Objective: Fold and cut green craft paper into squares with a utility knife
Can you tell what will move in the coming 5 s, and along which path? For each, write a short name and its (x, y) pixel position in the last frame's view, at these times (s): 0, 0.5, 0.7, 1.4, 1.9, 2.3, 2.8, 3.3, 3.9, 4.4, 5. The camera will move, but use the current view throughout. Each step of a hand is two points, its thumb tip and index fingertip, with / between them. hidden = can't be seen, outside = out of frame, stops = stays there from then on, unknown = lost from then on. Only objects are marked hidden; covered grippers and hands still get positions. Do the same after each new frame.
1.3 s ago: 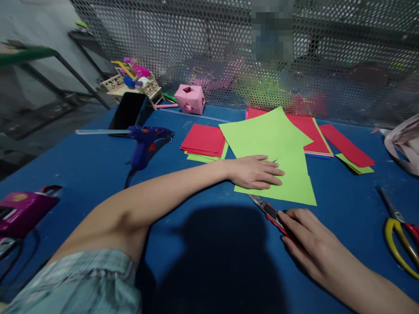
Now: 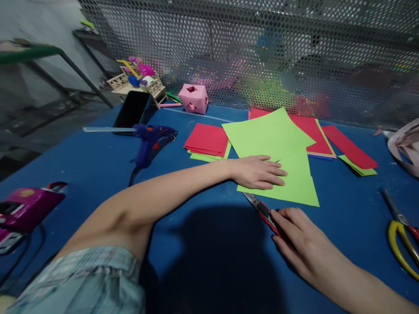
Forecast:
red and black utility knife: (270, 219) (266, 218) (266, 218) (318, 188) (340, 179) (356, 189) stops
creased green paper square: (292, 171) (292, 171) (292, 171) (292, 171) (292, 171) (292, 171) (292, 171) (292, 171) (292, 171) (299, 181) (294, 185)
green paper strip: (279, 189) (279, 189) (279, 189) (279, 189) (279, 189) (279, 189) (304, 176) (359, 149) (354, 148) (358, 150) (358, 150)
left hand: (271, 189)/(284, 188) (271, 189)/(284, 188) (272, 189)/(284, 188) (271, 188)/(283, 182) (274, 194)/(285, 171) (272, 192)/(286, 167) (277, 162)/(293, 152) (280, 185)/(284, 179) (280, 205)/(285, 186) (281, 201)/(292, 184) (272, 176)/(282, 157)
right hand: (277, 234)/(263, 214) (274, 234)/(261, 214) (273, 233)/(259, 213) (321, 207)/(313, 186) (327, 185)/(326, 174) (302, 188)/(302, 176) (337, 176)/(338, 187) (382, 152)/(378, 154) (355, 161)/(357, 154) (311, 165)/(309, 157) (298, 195)/(292, 182)

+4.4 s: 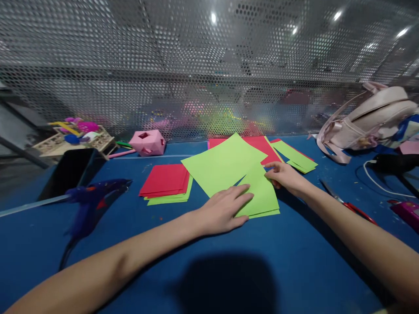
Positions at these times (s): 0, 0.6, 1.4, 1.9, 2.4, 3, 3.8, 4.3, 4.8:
creased green paper square: (257, 194) (252, 199) (260, 196) (253, 194) (256, 199) (253, 206) (252, 203) (254, 211) (252, 213)
left hand: (246, 219)/(253, 198) (233, 197)/(239, 176) (240, 206)/(245, 186) (233, 181)/(233, 173) (233, 185)/(231, 184) (215, 211)/(226, 210) (219, 207)/(229, 201) (226, 192)/(223, 204) (218, 194)/(224, 194)
right hand: (264, 176)/(262, 169) (257, 207)/(251, 197) (280, 175)/(280, 165) (274, 182)/(275, 173) (274, 177)/(274, 171) (283, 204)/(275, 204) (282, 200)/(273, 197) (284, 187)/(283, 180) (288, 206)/(281, 207)

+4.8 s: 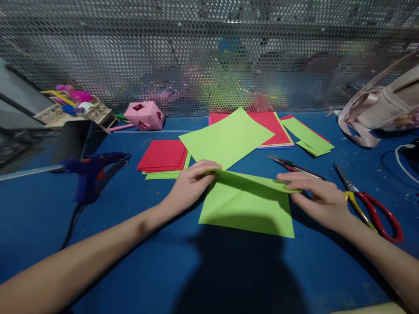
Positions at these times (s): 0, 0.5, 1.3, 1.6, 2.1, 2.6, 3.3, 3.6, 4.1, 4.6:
creased green paper square: (249, 196) (246, 199) (247, 204) stops
left hand: (214, 173)/(221, 174) (213, 198)/(218, 200) (213, 216)/(208, 226) (213, 217)/(211, 228) (213, 219)/(210, 228) unknown
right hand: (291, 193)/(282, 193) (281, 210)/(274, 213) (287, 231)/(286, 236) (286, 231)/(289, 239) (285, 231)/(285, 235) (286, 227)/(287, 233) (286, 231)/(272, 229) (287, 233)/(272, 229) (289, 234)/(275, 232) (293, 236)/(285, 237)

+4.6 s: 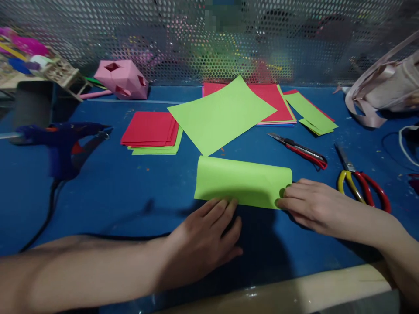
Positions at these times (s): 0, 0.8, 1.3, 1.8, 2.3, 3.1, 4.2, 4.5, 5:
left hand: (242, 245)/(239, 221) (242, 242)/(240, 220) (242, 240)/(241, 218) (243, 230)/(246, 209) (242, 229)/(245, 208) (242, 230)/(244, 208) (247, 248)/(243, 212) (246, 252)/(243, 214) (197, 187)/(195, 188)
right hand: (289, 212)/(281, 212) (292, 216)/(292, 213) (290, 211)/(291, 212) (295, 208)/(292, 208) (294, 210)/(289, 209) (294, 209)/(288, 209) unknown

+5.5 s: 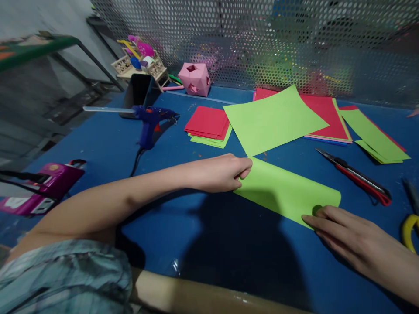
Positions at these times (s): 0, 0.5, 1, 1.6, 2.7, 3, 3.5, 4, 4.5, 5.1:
left hand: (233, 180)/(239, 181) (234, 181)/(239, 181) (234, 183)/(238, 183) (266, 244)/(280, 219) (297, 296)/(299, 229) (295, 286)/(299, 230) (289, 258)/(300, 232) (296, 279)/(298, 230) (298, 305)/(297, 229) (297, 273)/(300, 229)
right hand: (326, 232)/(303, 223) (324, 232)/(301, 222) (323, 232)/(300, 221) (323, 233)/(301, 223) (272, 195)/(257, 195) (269, 191)/(253, 186) (282, 197)/(268, 184) (283, 186)/(266, 177) (318, 197)/(293, 188) (263, 167)/(251, 166)

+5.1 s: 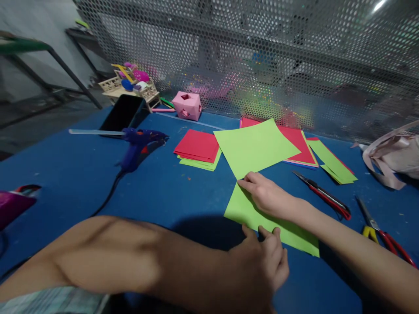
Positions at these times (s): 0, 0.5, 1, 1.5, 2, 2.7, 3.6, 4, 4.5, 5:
creased green paper square: (272, 216) (271, 216) (266, 211) (267, 212) (265, 212) (265, 211) (265, 210) (265, 211) (268, 214) (268, 214)
left hand: (286, 298)/(285, 249) (283, 313)/(284, 250) outside/(283, 250) outside/(281, 252) (281, 296)/(284, 241) outside/(293, 253) outside/(296, 256) outside/(296, 255) outside/(294, 257) outside/(293, 259)
right hand: (250, 189)/(238, 188) (249, 188)/(237, 186) (302, 212)/(282, 202) (319, 224)/(303, 215) (315, 240)/(299, 239) (310, 249)/(300, 246) (285, 229)/(276, 199) (301, 227)/(292, 203) (246, 209)/(239, 181) (258, 210)/(253, 183)

